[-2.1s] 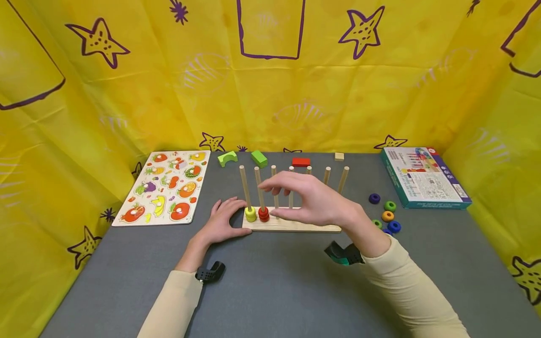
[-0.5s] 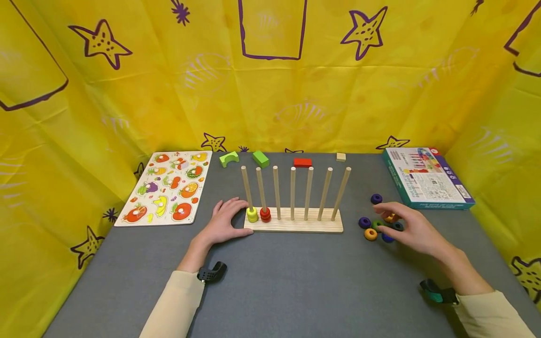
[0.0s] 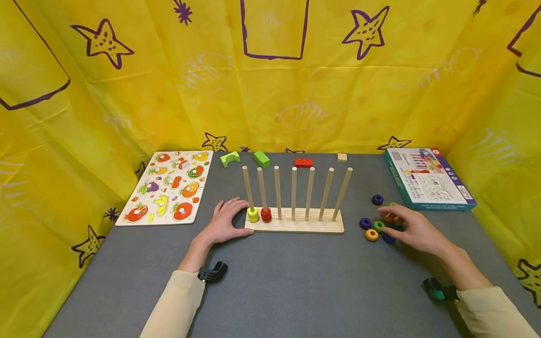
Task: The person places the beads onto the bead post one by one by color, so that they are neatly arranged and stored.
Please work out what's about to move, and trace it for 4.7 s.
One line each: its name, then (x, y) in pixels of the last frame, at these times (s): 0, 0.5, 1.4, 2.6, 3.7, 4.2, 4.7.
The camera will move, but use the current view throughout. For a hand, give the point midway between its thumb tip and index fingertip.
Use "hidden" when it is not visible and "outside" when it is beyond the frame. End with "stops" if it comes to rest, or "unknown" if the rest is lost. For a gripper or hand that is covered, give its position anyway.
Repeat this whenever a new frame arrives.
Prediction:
purple wooden bead: (365, 223) (365, 223) (366, 223) (326, 217) (277, 165) (278, 193) (280, 217)
right hand: (379, 223) (377, 224) (365, 225) (325, 221) (273, 170) (273, 170) (280, 188)

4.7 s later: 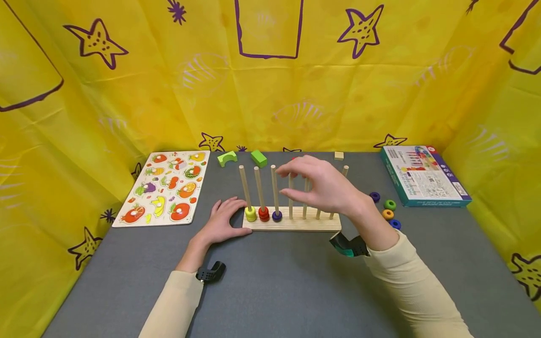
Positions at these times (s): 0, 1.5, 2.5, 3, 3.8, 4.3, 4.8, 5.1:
purple wooden bead: (374, 196) hidden (374, 196) (374, 196) (359, 212) (335, 230) (306, 224) (294, 209)
right hand: (277, 188) (359, 209) (370, 195) (369, 196) (354, 215) (330, 234) (300, 229) (288, 215)

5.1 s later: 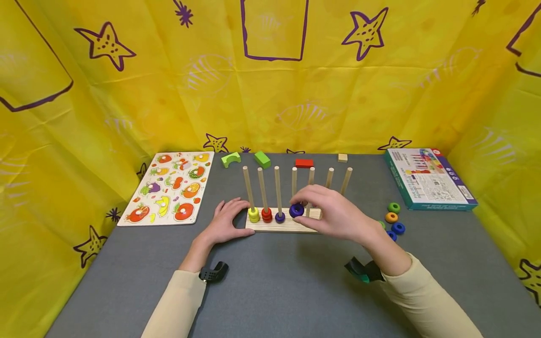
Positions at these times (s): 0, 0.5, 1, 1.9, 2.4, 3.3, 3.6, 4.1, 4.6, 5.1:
purple wooden bead: (297, 210) (291, 176) (279, 165) (280, 213) stops
right hand: (291, 216) (284, 182) (273, 169) (275, 183) (277, 224) (329, 244) (352, 232) (372, 223) (373, 227) (372, 222)

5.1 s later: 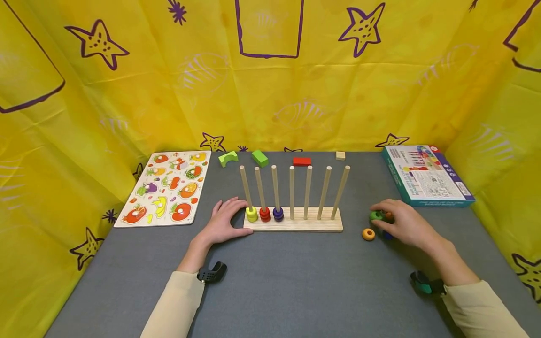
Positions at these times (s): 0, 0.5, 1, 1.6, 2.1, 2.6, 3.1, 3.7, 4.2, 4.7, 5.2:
green wooden bead: (376, 216) (346, 222) (311, 217) (292, 181) (292, 165) (291, 206) (291, 217) stops
right hand: (370, 220) (341, 227) (304, 222) (287, 188) (285, 170) (286, 171) (292, 181) (304, 220) (336, 225) (371, 211) (387, 204)

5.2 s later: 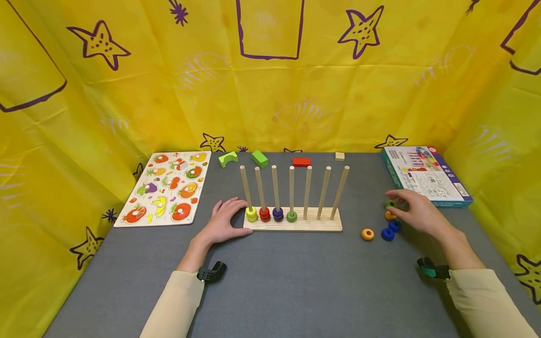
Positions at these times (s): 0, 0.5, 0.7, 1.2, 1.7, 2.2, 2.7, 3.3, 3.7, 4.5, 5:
green wooden bead: (391, 204) (389, 205) (386, 205) (376, 206) (361, 201) (328, 216) (304, 200) (292, 166) (291, 167) (292, 213) (292, 213)
right hand: (387, 204) (386, 206) (383, 206) (373, 208) (357, 204) (325, 220) (300, 205) (286, 171) (286, 172) (295, 204) (316, 230)

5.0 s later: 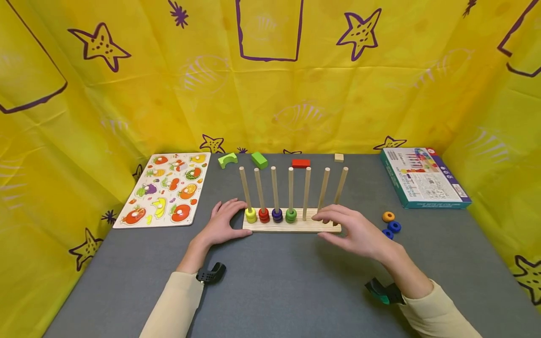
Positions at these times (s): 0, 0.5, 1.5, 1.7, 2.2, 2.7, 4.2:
orange wooden bead: (365, 236) (365, 236) (367, 234) (365, 231) (343, 229) (319, 217) (305, 208)
right hand: (315, 230) (341, 237) (361, 238) (359, 235) (337, 233) (313, 221) (303, 171)

